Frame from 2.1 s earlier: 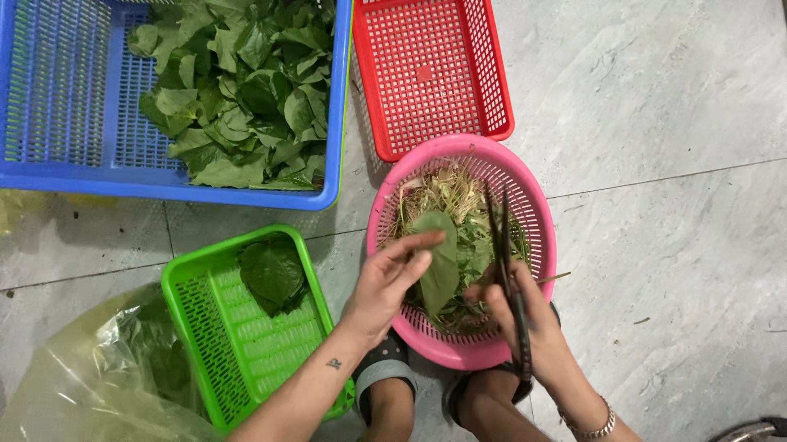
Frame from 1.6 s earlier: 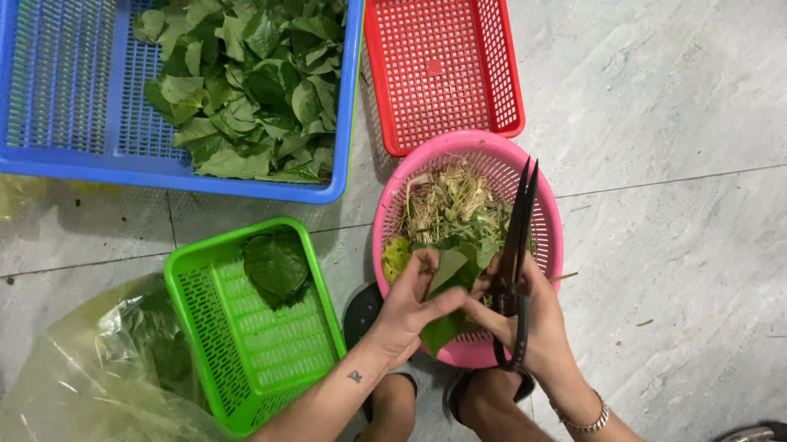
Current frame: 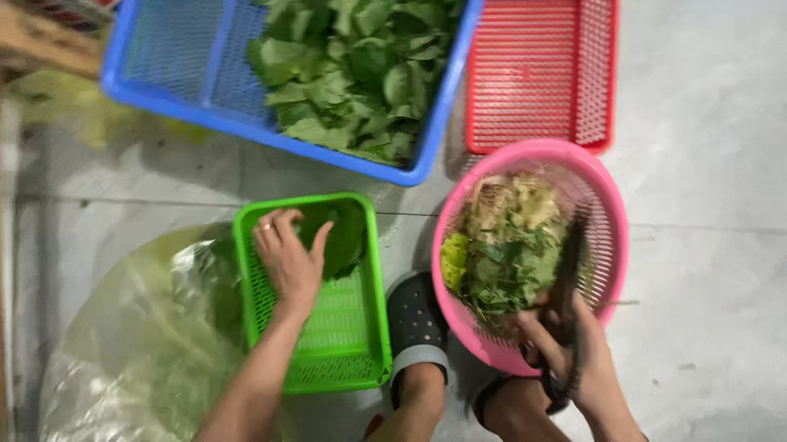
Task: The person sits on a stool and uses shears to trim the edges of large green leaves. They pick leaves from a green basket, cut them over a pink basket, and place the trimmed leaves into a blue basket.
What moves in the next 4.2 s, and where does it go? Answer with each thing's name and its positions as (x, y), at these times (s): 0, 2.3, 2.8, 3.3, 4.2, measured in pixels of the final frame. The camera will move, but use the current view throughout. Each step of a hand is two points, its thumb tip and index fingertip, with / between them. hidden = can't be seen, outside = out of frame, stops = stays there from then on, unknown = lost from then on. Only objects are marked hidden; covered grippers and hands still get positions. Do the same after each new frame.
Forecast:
large black shears: (566, 307) hidden hidden hidden (690, 441)
rounded green leaf: hidden hidden outside outside (548, 397)
left hand: (330, 223)/(297, 218) (381, 13)/outside outside outside/(542, 404) (540, 392)/(538, 359)

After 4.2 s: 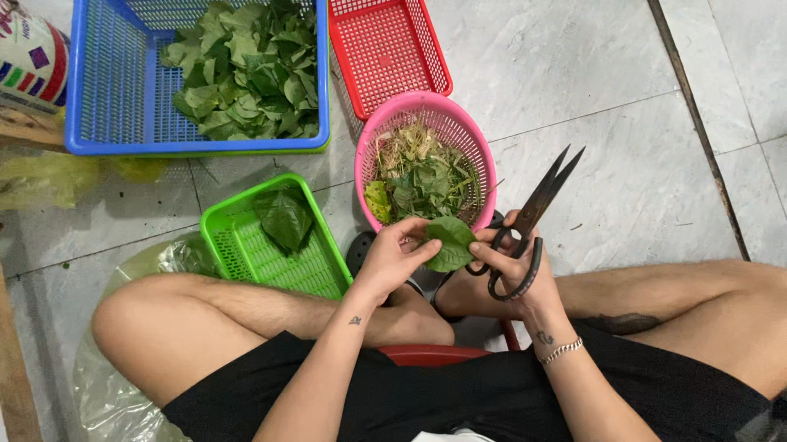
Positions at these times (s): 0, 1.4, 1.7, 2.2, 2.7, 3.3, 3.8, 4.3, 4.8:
large black shears: (525, 223) (514, 224) (525, 222) (527, 224) (523, 225) (513, 226) (456, 254) stops
rounded green leaf: (449, 243) (451, 254) (460, 261) (463, 260) (471, 266) (464, 251) (428, 208) stops
left hand: (443, 242)/(439, 227) (445, 244)/(445, 232) (448, 262)/(451, 250) (450, 262)/(450, 254) (465, 282)/(468, 256) (466, 269)/(471, 248) (437, 223)/(424, 193) stops
right hand: (473, 243)/(501, 222) (468, 244)/(493, 222) (475, 239)/(505, 218) (482, 239)/(507, 219) (472, 240)/(500, 221) (488, 225)/(492, 225) (451, 256)/(443, 258) (447, 261)/(440, 253) (443, 259)/(441, 265)

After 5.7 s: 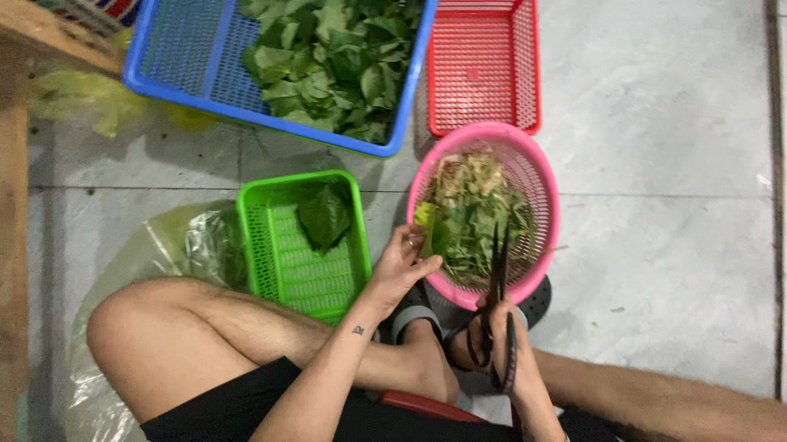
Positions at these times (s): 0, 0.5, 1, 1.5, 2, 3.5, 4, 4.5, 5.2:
large black shears: (497, 301) (490, 284) (501, 286) (507, 288) (502, 289) hidden hidden (498, 284) (508, 267)
rounded green leaf: (429, 236) (342, 209) (330, 210) (335, 212) (331, 218) stops
left hand: (438, 259)/(424, 233) (344, 217)/(337, 198) (327, 196)/(314, 193) (330, 202)/(319, 206) (330, 202)/(294, 204) (355, 4)/outside (329, 87)/(356, 71) (346, 119)/(339, 113) (353, 79)/(337, 76)
right hand: (503, 300)/(476, 307) (506, 282)/(470, 288) (517, 282)/(480, 310) (523, 288)/(484, 306) (518, 294)/(481, 293) unknown

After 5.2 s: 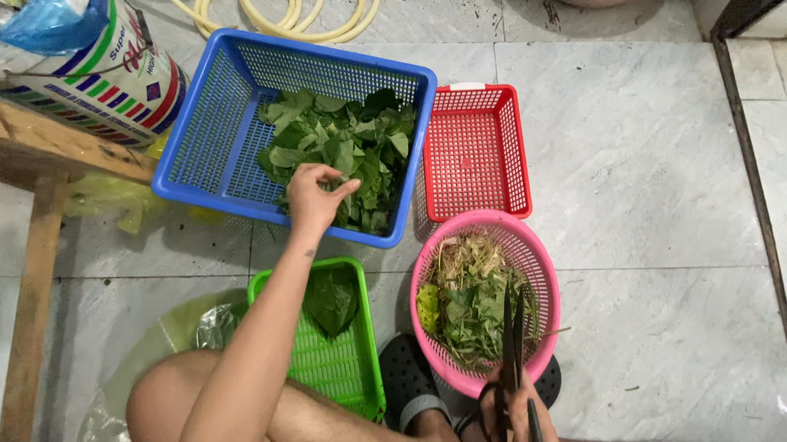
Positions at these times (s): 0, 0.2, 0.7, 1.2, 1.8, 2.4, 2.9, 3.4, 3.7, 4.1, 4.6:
large black shears: (513, 366) (520, 377) (552, 415) (561, 416) (574, 409) (588, 411) (593, 411) (598, 408) (599, 411) (595, 410) (604, 408)
small crumpled green leaf: (336, 185) (370, 234) (492, 391) (493, 390) (507, 413) (519, 405) (523, 406) (522, 415) (524, 410) (515, 414) (484, 320)
left hand: (357, 182)/(342, 179) (374, 225)/(370, 219) (479, 377)/(475, 370) (495, 402)/(495, 395) (499, 416)/(515, 422) (511, 431)/(508, 386) outside/(527, 421) outside/(535, 431) outside/(533, 425) outside/(528, 420) (451, 299)/(450, 280)
right hand: (529, 389)/(484, 371) (492, 402)/(493, 381) (504, 423)/(520, 404) (512, 418)/(531, 404) (514, 420)/(541, 401) (536, 407)/(557, 396) (533, 411)/(559, 393) (544, 406)/(569, 393) (543, 408)/(567, 392) (538, 406)/(563, 393) (570, 395)/(579, 395)

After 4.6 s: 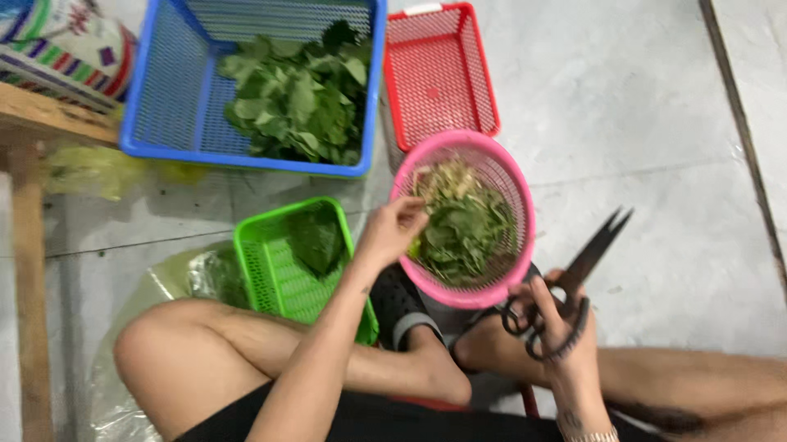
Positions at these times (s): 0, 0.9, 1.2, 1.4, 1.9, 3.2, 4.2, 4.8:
large black shears: (568, 285) (534, 280) (553, 298) (557, 301) (549, 303) (535, 290) (559, 289) (543, 289)
large pale green leaf: hidden (411, 196) (474, 306) (477, 306) (463, 308) (471, 336) (486, 311) (476, 292)
left hand: (423, 214)/(421, 198) (385, 198)/(379, 182) (454, 298)/(454, 278) (472, 312)/(479, 297) (464, 305)/(468, 295) (469, 333)/(472, 304) (470, 319)/(485, 312) (478, 322)/(484, 299)
right hand: (536, 278)/(547, 279) (504, 289)/(508, 279) (498, 312)/(522, 294) (496, 312)/(525, 296) (478, 322)/(524, 297) (485, 320)/(505, 292) (498, 305)/(529, 286) (521, 290)/(523, 285)

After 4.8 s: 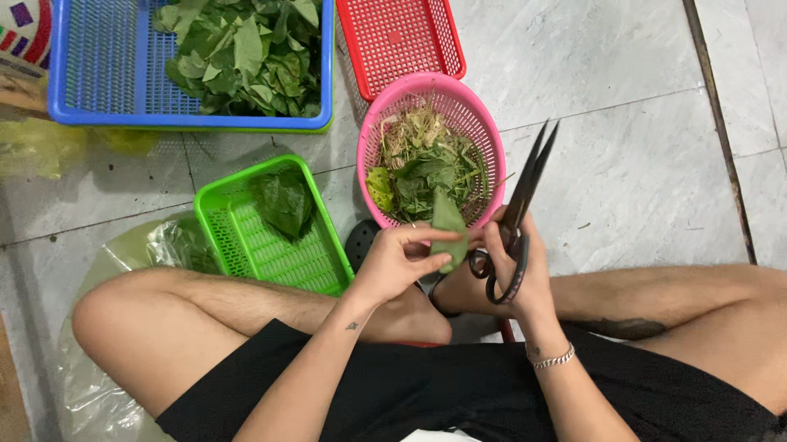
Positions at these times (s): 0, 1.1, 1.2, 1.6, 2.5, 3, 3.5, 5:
large black shears: (512, 221) (448, 252) (448, 252) (447, 252) (456, 244) (439, 241) (446, 240) (454, 233)
large pale green leaf: (448, 231) (405, 192) (405, 193) (401, 192) (372, 197) (282, 205) stops
left hand: (451, 260)/(455, 237) (426, 218)/(420, 190) (425, 218)/(420, 189) (423, 217)/(418, 189) (366, 201)/(364, 194) (284, 197)/(265, 197) (281, 192)/(261, 195) (250, 79)/(244, 80)
right hand: (490, 225)/(493, 220) (441, 260)/(436, 260) (439, 261)/(436, 261) (438, 263)/(440, 262) (450, 246)/(441, 261) (438, 243)/(424, 249) (445, 242)/(432, 253) (452, 234)/(434, 242)

